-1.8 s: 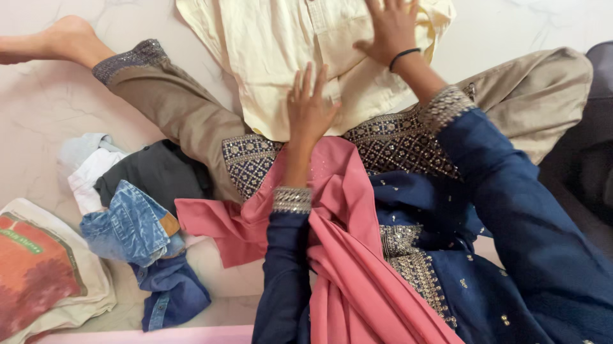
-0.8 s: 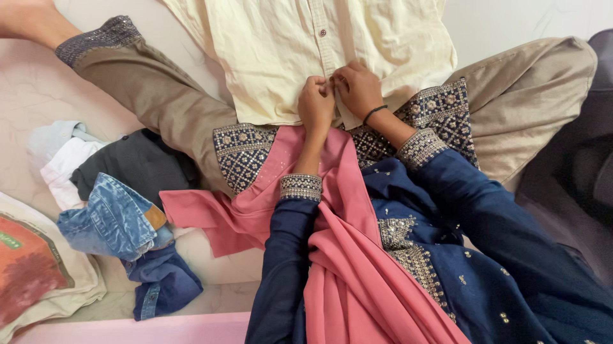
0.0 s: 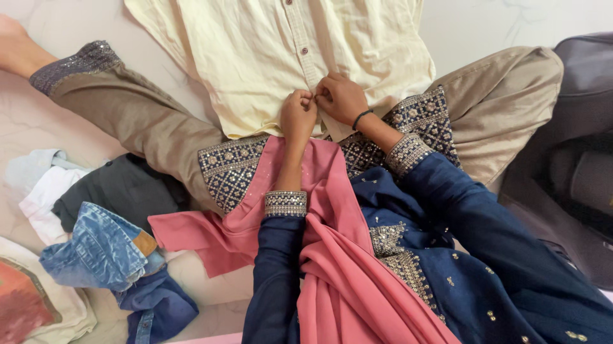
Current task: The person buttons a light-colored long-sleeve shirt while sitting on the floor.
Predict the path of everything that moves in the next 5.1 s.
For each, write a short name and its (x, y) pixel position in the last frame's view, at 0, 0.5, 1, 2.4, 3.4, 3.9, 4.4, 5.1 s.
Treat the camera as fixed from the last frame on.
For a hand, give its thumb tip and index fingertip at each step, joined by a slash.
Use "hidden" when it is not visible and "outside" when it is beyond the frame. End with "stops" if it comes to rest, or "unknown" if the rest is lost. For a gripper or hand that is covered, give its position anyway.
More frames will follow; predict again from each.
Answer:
pale yellow button-up shirt: (302, 40) (295, 22) (295, 20) (308, 67) (296, 34) (293, 21) (289, 4) (290, 8)
left hand: (312, 99)/(309, 97) (315, 96)/(314, 94) (316, 96)/(319, 97) (317, 93)/(316, 92) (311, 72)/(302, 71) (312, 79)/(307, 82) (311, 88)/(308, 86) (311, 91)/(309, 86)
right hand: (319, 98)/(322, 94) (323, 97)/(325, 93) (322, 96)/(325, 93) (325, 96)/(324, 90) (315, 108)/(321, 109) (313, 80)/(311, 77) (317, 85)/(317, 83) (325, 77)/(317, 83)

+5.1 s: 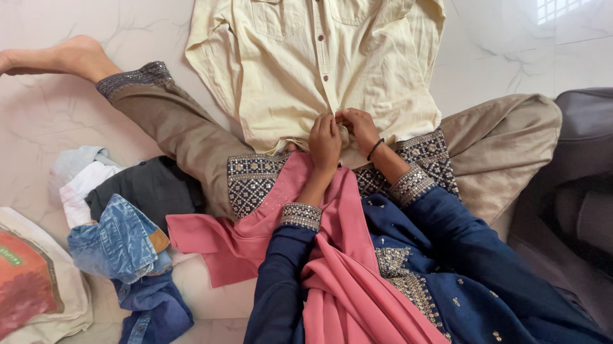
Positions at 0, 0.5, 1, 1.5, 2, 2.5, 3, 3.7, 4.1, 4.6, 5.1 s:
pale yellow button-up shirt: (322, 53) (317, 64) (328, 66) (329, 63) (330, 56) (326, 59) (329, 76) (323, 75) (325, 78) stops
left hand: (334, 120)/(332, 116) (329, 113)/(327, 116) (326, 95)/(324, 89) (332, 105)/(329, 102) (336, 117)/(332, 119) (332, 119)/(329, 121) (340, 120)/(337, 119) (329, 102)/(328, 97) (333, 104)/(329, 103) (331, 103)/(329, 104) (339, 109)/(333, 111)
right hand: (345, 112)/(338, 116) (345, 104)/(342, 105) (332, 96)/(331, 90) (334, 106)/(338, 102) (339, 120)/(342, 117) (336, 122)/(340, 119) (344, 109)/(343, 116) (335, 97)/(336, 94) (338, 103)/(338, 97) (337, 102)/(338, 102) (342, 85)/(342, 89)

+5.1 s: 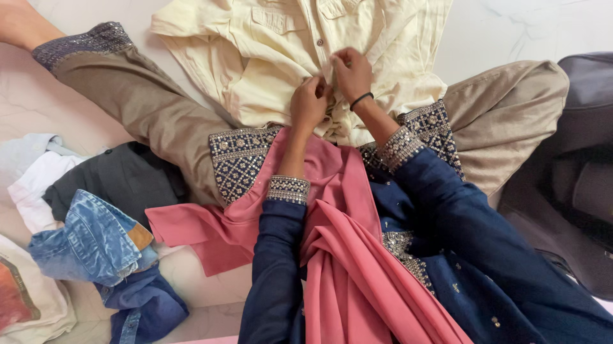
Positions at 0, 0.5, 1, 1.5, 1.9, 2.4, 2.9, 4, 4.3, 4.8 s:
left hand: (330, 86)/(324, 88) (322, 85)/(321, 81) (328, 89)/(326, 83) (328, 99)/(327, 95) (322, 97)/(319, 98) (333, 105)/(330, 99) (315, 80)/(306, 76) (325, 97)/(322, 91) (329, 97)/(320, 90) (321, 102)/(317, 98)
right hand: (334, 57)/(334, 62) (323, 58)/(323, 56) (333, 86)/(335, 82) (335, 92)/(334, 89) (328, 96)/(331, 93) (332, 92)/(331, 99) (325, 118)/(328, 115) (331, 97)/(332, 90) (334, 95)/(330, 94) (332, 105)/(326, 98)

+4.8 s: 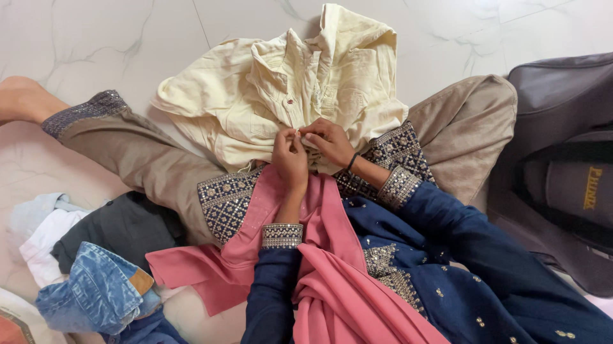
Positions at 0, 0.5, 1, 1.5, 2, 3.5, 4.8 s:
left hand: (297, 135)/(293, 132) (324, 139)/(321, 135) (283, 114)/(278, 111) (296, 117)/(291, 117) (307, 125)/(307, 122) (302, 123)/(304, 122) (302, 128)/(299, 125)
right hand: (308, 136)/(303, 131) (313, 120)/(311, 130) (296, 145)/(299, 142) (304, 138)/(305, 133) (313, 120)/(312, 114) (309, 121)/(309, 118) (309, 126)/(307, 125)

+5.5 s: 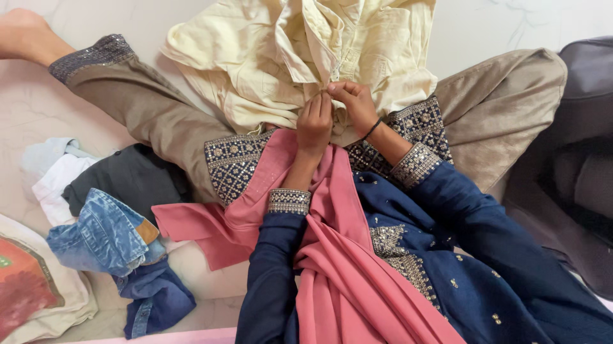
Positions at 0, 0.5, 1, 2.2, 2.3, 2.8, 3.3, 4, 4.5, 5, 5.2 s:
pale yellow button-up shirt: (311, 55) (309, 56) (309, 63) (310, 23) (310, 20) (300, 9) (303, 13) (313, 45) (321, 38) (334, 23) (330, 20)
left hand: (326, 104)/(325, 93) (334, 106)/(333, 89) (301, 87)/(290, 70) (297, 29)/outside (312, 59)/(286, 23) (344, 91)/(329, 67) (313, 81)/(311, 79) (300, 100)/(293, 90) (347, 124)/(342, 119) (385, 185)/(374, 184) (388, 191)/(374, 189)
right hand: (332, 88)/(327, 88) (337, 79)/(334, 85) (390, 42)/(380, 47) unknown

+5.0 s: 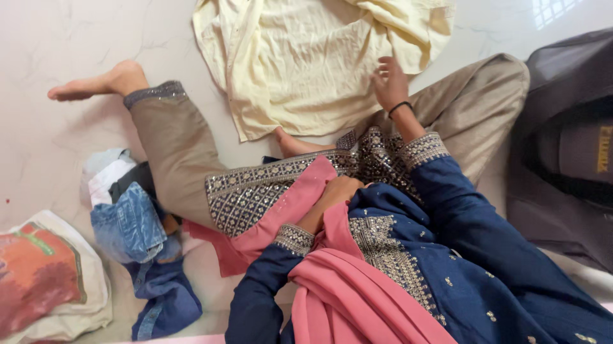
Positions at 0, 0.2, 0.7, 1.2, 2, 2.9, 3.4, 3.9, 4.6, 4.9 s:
pale yellow button-up shirt: (311, 55) (308, 54) (301, 67) (303, 76) (318, 63) (318, 54) (311, 44) (290, 43) (307, 72) (298, 77)
left hand: (370, 188)/(364, 191) (370, 190)/(361, 192) (339, 129)/(337, 128) (257, 96)/(220, 87) (307, 105)/(300, 102) (280, 100)/(275, 103) (241, 106)/(232, 104) (277, 64)/(259, 39) (287, 116)/(273, 95) (312, 105)/(308, 97)
right hand: (372, 75)/(381, 60) (362, 94)/(361, 84) (360, 91)/(359, 84) (403, 30)/(418, 13) (399, 22)/(410, 14) (442, 21)/outside (454, 19)/(472, 13) unknown

